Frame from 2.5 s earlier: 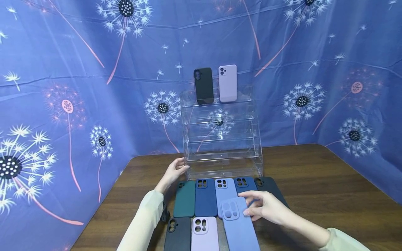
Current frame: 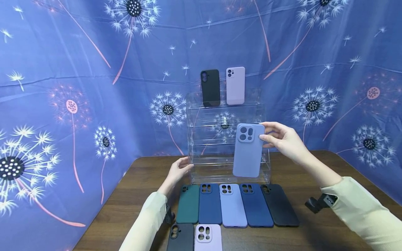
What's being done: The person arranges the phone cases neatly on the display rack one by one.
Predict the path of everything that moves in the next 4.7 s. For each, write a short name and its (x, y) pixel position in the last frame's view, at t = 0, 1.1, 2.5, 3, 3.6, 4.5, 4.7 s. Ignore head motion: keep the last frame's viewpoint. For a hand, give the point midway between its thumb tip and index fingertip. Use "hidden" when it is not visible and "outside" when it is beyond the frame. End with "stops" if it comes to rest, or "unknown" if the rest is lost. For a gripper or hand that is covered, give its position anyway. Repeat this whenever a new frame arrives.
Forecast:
light blue phone case: (249, 150) (246, 117) (241, 101) (243, 102) (238, 103) stops
right hand: (265, 130) (262, 97) (258, 86) (257, 87) (253, 100) (256, 99) (258, 100)

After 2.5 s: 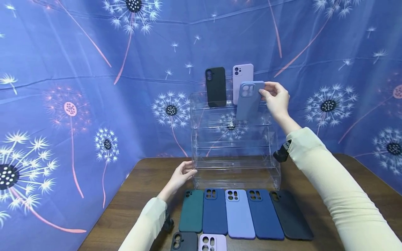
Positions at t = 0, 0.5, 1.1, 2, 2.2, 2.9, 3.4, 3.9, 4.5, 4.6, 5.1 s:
right hand: (267, 85) (266, 85) (262, 99) (266, 99) (267, 100) (271, 114) (266, 129) (261, 148) (250, 172) (248, 175) (236, 196)

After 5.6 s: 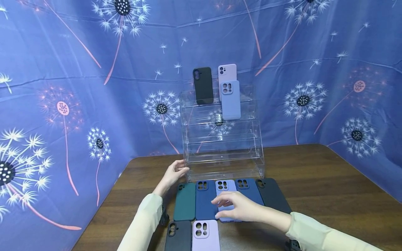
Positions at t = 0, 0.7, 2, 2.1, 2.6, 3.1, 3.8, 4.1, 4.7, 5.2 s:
pale pink phone case: (205, 239) (205, 239) (207, 244) (207, 244) (209, 245) (209, 245) (210, 236) (210, 229) (210, 220) (213, 197)
right hand: (218, 211) (211, 230) (217, 239) (218, 240) (219, 238) (219, 246) (217, 226) (214, 211) (216, 195) (223, 173)

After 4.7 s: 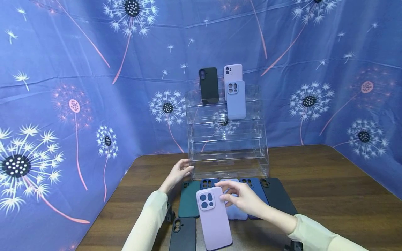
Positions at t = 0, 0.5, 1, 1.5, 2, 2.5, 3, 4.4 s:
pale pink phone case: (214, 218) (217, 195) (224, 171) (224, 146) (221, 134) (220, 113) (217, 102) (210, 103)
right hand: (222, 193) (228, 172) (236, 149) (236, 127) (233, 113) (233, 95) (230, 85) (223, 87)

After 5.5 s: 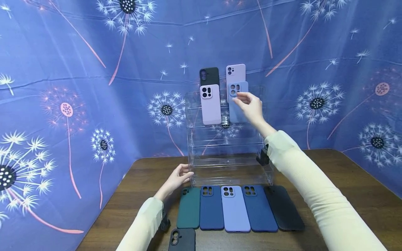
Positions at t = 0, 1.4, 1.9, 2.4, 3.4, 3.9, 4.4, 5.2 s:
left hand: (195, 171) (195, 172) (194, 172) (195, 172) (180, 183) (178, 209) (180, 227) (177, 238)
right hand: (239, 96) (273, 134) (275, 148) (275, 158) (276, 163) stops

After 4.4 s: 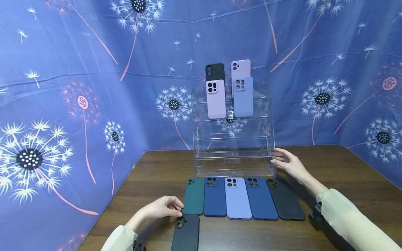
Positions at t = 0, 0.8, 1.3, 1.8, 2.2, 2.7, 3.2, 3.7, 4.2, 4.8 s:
black phone case: (186, 235) (185, 235) (183, 231) (186, 221) (192, 202) (202, 177) (207, 161) (209, 148) (210, 133) (216, 119)
left hand: (185, 213) (182, 223) (186, 215) (191, 197) (194, 177) (200, 155) (203, 139) (203, 127) (204, 114) (207, 103)

